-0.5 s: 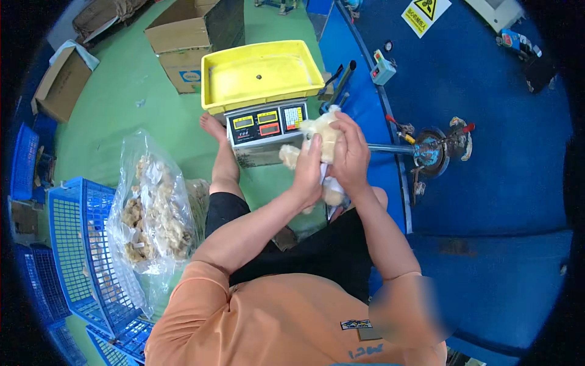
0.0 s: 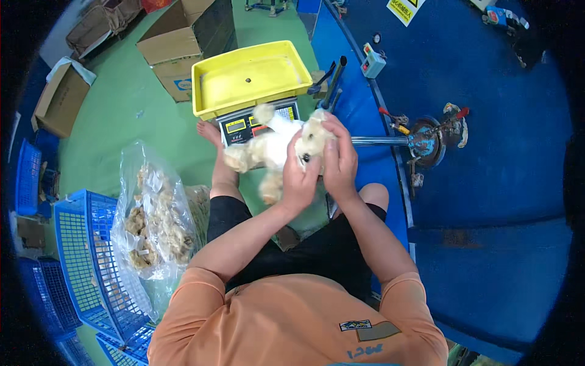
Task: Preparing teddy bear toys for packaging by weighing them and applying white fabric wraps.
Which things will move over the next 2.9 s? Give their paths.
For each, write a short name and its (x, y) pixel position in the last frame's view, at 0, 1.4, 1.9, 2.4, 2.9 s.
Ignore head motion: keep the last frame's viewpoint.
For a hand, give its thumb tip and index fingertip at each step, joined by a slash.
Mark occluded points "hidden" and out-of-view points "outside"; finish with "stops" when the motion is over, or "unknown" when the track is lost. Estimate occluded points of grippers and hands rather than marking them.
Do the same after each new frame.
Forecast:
beige teddy bear in white shirt: (280, 149) (231, 73) (231, 73) (231, 73) (220, 103)
left hand: (312, 153)/(305, 134) (278, 165)/(281, 157) (272, 177)/(275, 171) (242, 72)/(246, 58) (236, 108)/(224, 85)
right hand: (326, 144)/(324, 126) (375, 67)/(377, 56) (373, 68)/(376, 55) (337, 127)/(339, 121) (342, 126)/(349, 129)

